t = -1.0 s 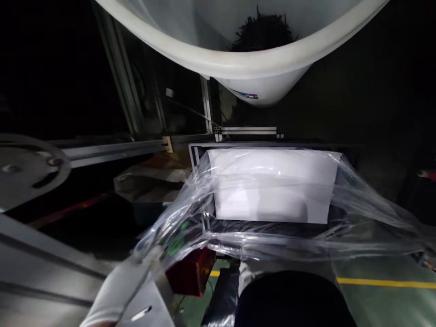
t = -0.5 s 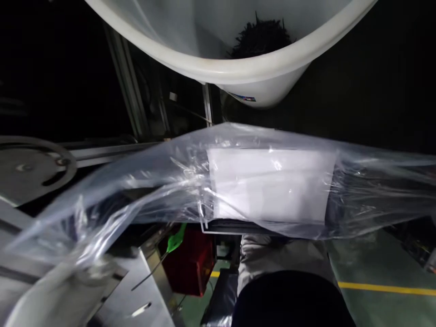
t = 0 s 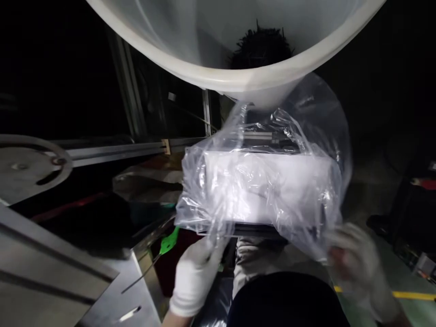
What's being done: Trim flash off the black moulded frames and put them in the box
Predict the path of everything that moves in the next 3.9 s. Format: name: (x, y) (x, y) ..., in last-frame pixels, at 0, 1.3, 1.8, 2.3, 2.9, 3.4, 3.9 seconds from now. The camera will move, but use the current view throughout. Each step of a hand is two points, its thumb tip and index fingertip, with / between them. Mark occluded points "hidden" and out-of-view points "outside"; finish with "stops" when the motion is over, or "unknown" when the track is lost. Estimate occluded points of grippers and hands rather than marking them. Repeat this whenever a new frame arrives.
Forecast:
clear plastic liner bag: (266, 177) (256, 180) (239, 178) (257, 167) (246, 174) (245, 164) (245, 164)
left hand: (155, 248)/(155, 247) (122, 191)/(132, 199) (122, 226)/(134, 218) (204, 211)/(205, 211) (182, 214)/(170, 202) (200, 214)/(202, 218) unknown

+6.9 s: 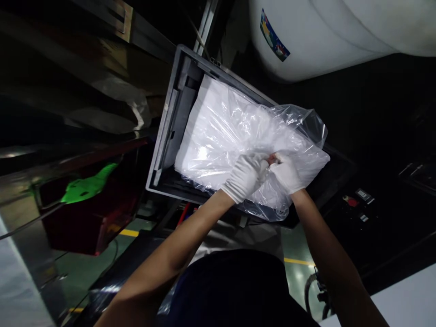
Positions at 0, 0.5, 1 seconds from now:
left hand: (201, 172)/(200, 166) (203, 172)/(204, 168) (198, 174)/(194, 175)
right hand: (200, 167)/(202, 168) (207, 174)/(212, 181) (207, 172)/(209, 182)

